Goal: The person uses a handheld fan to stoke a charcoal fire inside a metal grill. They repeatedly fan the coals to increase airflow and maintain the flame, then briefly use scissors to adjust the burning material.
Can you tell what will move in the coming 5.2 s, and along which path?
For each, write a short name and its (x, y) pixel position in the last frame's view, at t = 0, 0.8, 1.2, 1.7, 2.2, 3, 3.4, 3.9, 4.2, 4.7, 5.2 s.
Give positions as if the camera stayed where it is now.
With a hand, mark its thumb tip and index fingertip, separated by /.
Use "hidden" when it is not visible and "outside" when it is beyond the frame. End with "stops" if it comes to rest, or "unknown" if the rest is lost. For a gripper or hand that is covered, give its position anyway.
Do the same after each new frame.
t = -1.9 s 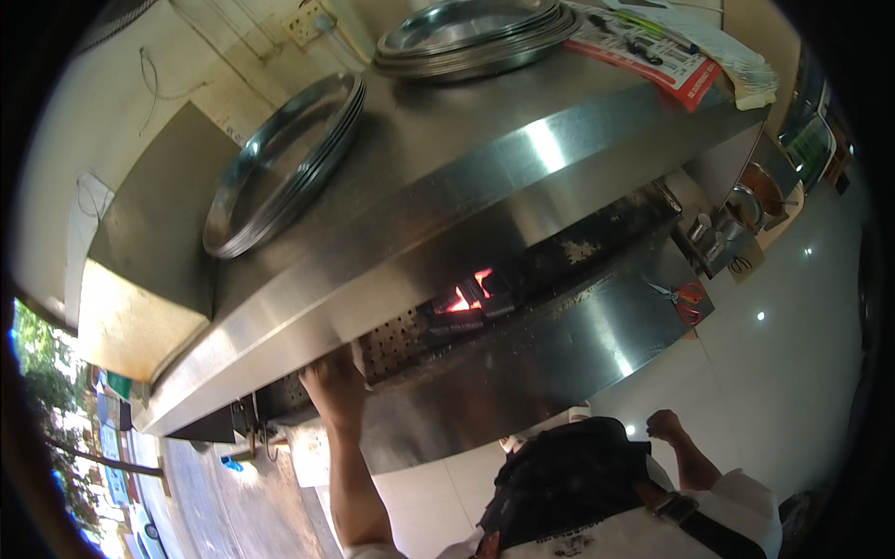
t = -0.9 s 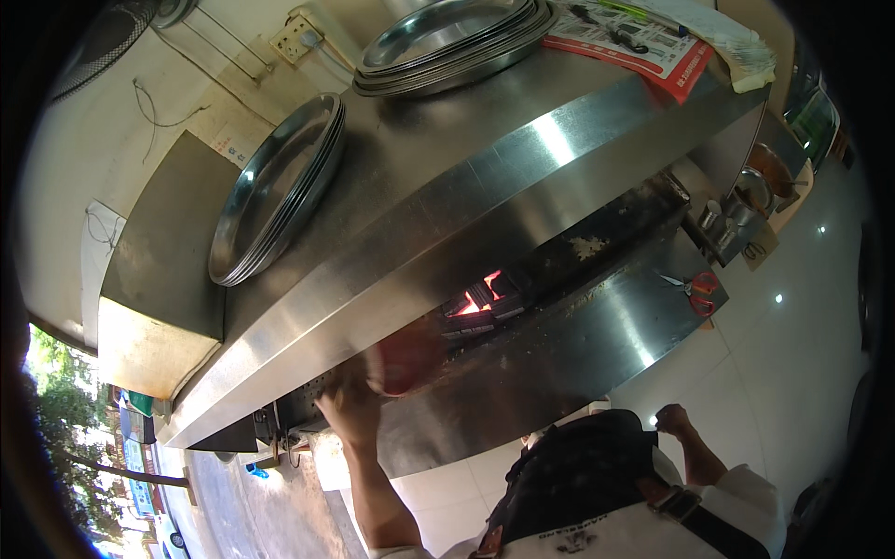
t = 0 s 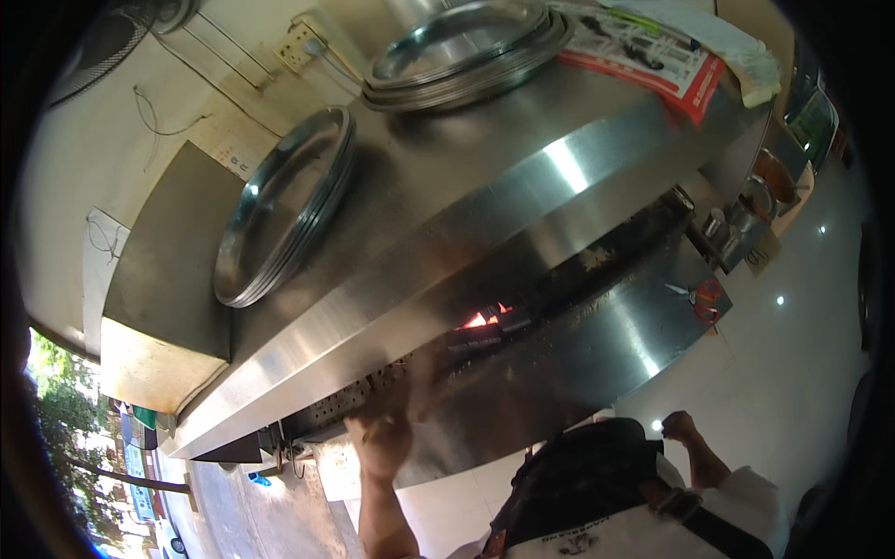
round red printed hand fan: (427, 377) (435, 390) (456, 371) (538, 395) (522, 393) (419, 376) (527, 402) (506, 372) (515, 380) (420, 378) (384, 379)
left hand: (384, 386)/(393, 387) (401, 387)/(407, 385) (392, 398)/(399, 400) (417, 415)/(429, 396) (424, 408)/(444, 399) (407, 400)/(420, 387) (419, 394)/(432, 383) (409, 384)/(417, 377) (409, 387)/(414, 384) (398, 382)/(400, 374) (386, 381)/(394, 371)

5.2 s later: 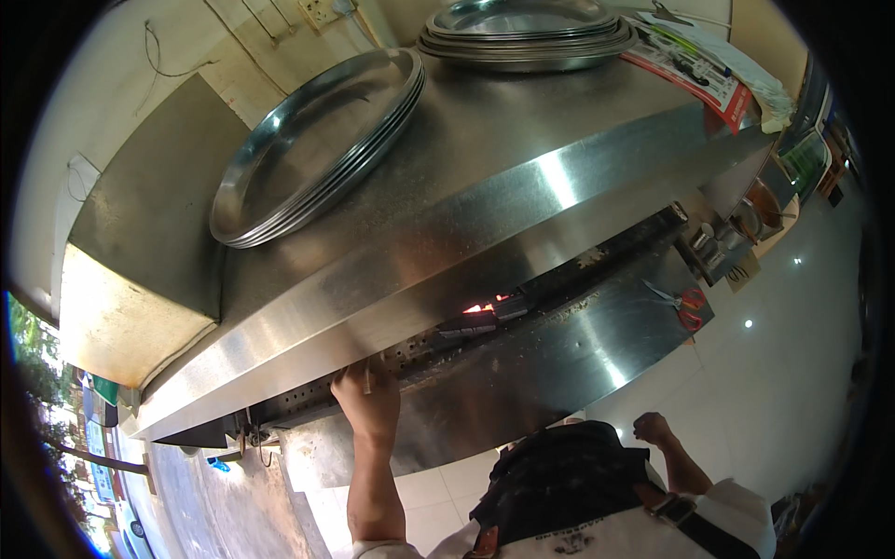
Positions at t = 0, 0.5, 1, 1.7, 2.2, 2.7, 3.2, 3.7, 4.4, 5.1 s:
round red printed hand fan: (378, 363) (455, 361) (511, 371) (420, 437) (422, 465) (391, 463) (395, 453) (397, 445) (407, 439) (407, 439)
left hand: (380, 366)/(389, 354) (376, 370)/(387, 366) (400, 383)/(418, 369) (410, 461)/(412, 453) (446, 488)/(435, 478) (432, 476)/(403, 465) (439, 449)/(422, 442) (461, 440)/(448, 432) (522, 508)/(520, 510) (564, 489)/(559, 489)
right hand: (634, 427)/(635, 431) (635, 425)/(635, 430) (633, 419)/(633, 423) (634, 418)/(641, 419) (632, 400)/(640, 397) (630, 402)/(638, 406) (653, 445)/(658, 442) (654, 451)/(665, 454) (723, 353)/(723, 341) (691, 310)/(695, 304)

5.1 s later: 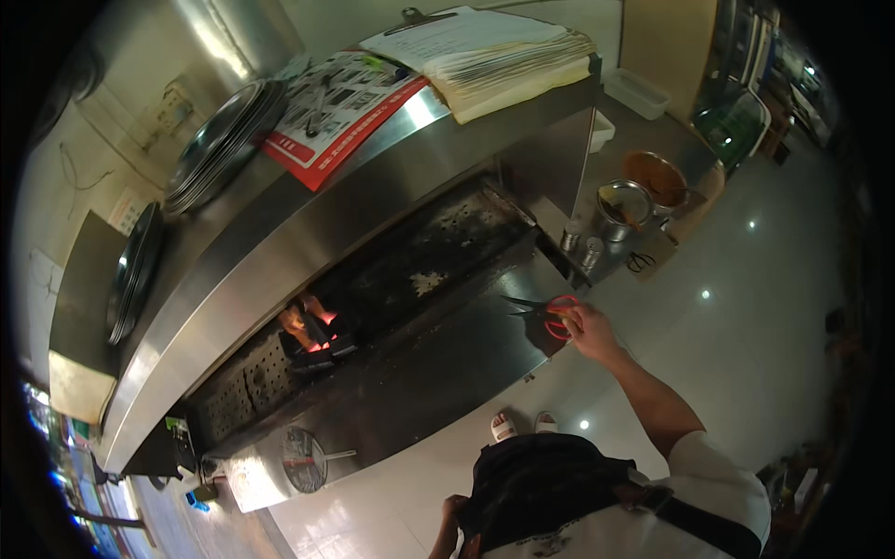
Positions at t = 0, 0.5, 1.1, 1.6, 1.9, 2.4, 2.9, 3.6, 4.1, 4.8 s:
red-handled scissors: (548, 312) (557, 315) (552, 320) (537, 325) (552, 331) (541, 109) (371, 72) hidden hidden hidden
long black iron fire tongs: (639, 261) (639, 261) (639, 261) (639, 261) (639, 261) (639, 261) (639, 261) (639, 261) (627, 268) (686, 258)
left hand: (469, 498)/(466, 498) (463, 477)/(465, 480) (463, 473)/(464, 474) (532, 457)/(530, 460) (541, 486)/(538, 489) (523, 455)/(521, 458) (524, 480)/(523, 485) (567, 448)/(559, 445) (612, 457)/(600, 468) (653, 455)/(648, 447)
right hand: (565, 321)/(572, 314) (570, 322)/(576, 303) (556, 338)/(564, 329) (550, 337)/(553, 329) (560, 347)/(562, 334) (590, 162)/(587, 133) (339, 98)/(355, 92) (672, 343)/(673, 342) (627, 284)/(629, 277) (690, 277)/(688, 269)

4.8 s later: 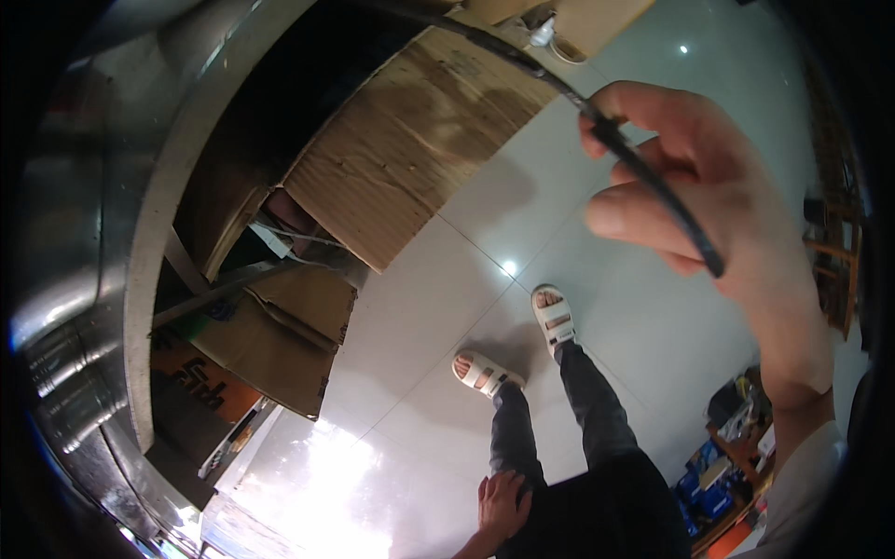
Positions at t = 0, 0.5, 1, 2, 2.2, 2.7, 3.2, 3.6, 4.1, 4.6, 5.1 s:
long black iron fire tongs: (559, 87) (474, 41) (438, 38) (443, 39) (428, 31) (522, 35) (524, 49) outside (536, 18) (534, 16) (504, 28)
left hand: (529, 492)/(521, 473) (556, 458)/(547, 451) (562, 455)/(552, 451) (563, 453)/(553, 450) (562, 454)/(552, 450) (562, 453)/(552, 450) (560, 451)/(551, 447) stops
right hand: (589, 207)/(579, 138) (520, 93)/(541, 67) (489, 86)/(517, 58) (522, 103)/(540, 70) (480, 74)/(516, 54) (618, 111)/(623, 94) (661, 135)/(649, 100) (694, 65)/(679, 46) (663, 64)/(650, 49) (662, 49)/(634, 24) (613, 63)/(589, 26)

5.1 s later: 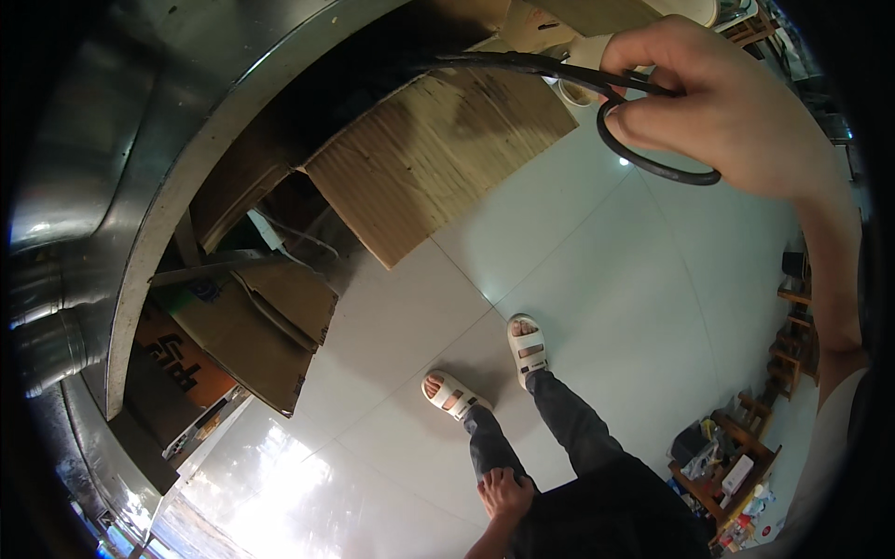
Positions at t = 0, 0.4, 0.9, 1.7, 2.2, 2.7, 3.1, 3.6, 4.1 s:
long black iron fire tongs: (545, 67) (467, 48) (434, 53) (597, 76) (548, 72) (531, 73) (528, 76) (622, 123) (824, 363)
left hand: (521, 479)/(512, 474) (523, 479)/(514, 475) (523, 479)/(515, 474) (524, 478)/(514, 475) (525, 478)/(515, 475) (523, 477)/(515, 474) (523, 477)/(515, 475) (520, 474)/(505, 467) (510, 528)/(499, 513)
right hand: (630, 111)/(615, 77) (516, 67)/(537, 75) (471, 76)/(509, 76) (710, 161)/(686, 109) (647, 124)/(629, 93) (631, 143)/(629, 111) (626, 143)/(619, 111) (701, 270)/(703, 227) unknown

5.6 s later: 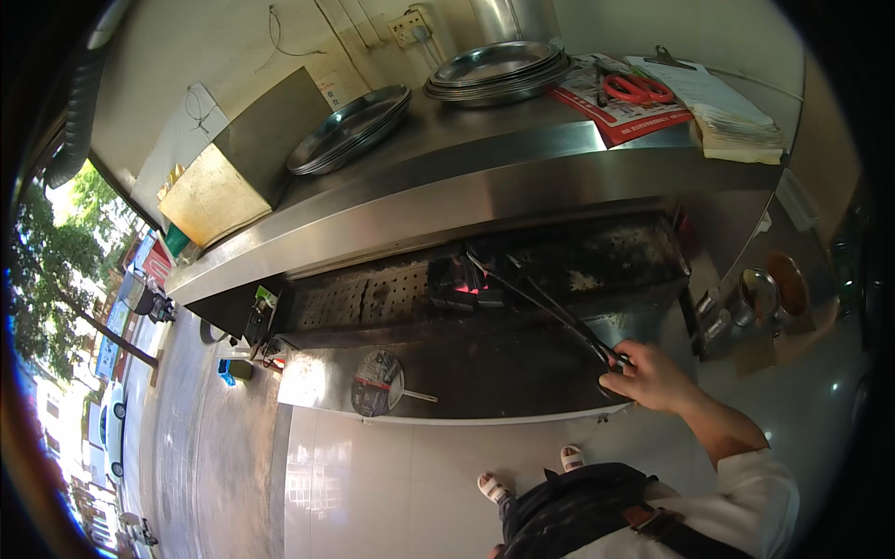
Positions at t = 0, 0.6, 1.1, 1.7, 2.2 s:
long black iron fire tongs: (573, 327) (514, 352) (508, 398) (496, 386) (498, 390)
black charcoal piece: (482, 266) (441, 269) (444, 293) (430, 285) (434, 286)
left hand: (516, 526)/(515, 525) (444, 496)/(441, 496) (458, 487)/(454, 487) (458, 491)/(454, 490) (452, 491)/(449, 491)
right hand: (605, 382)/(616, 372) (535, 426)/(543, 432) (514, 500)/(540, 472) (510, 485)/(527, 463) (513, 481)/(531, 457)

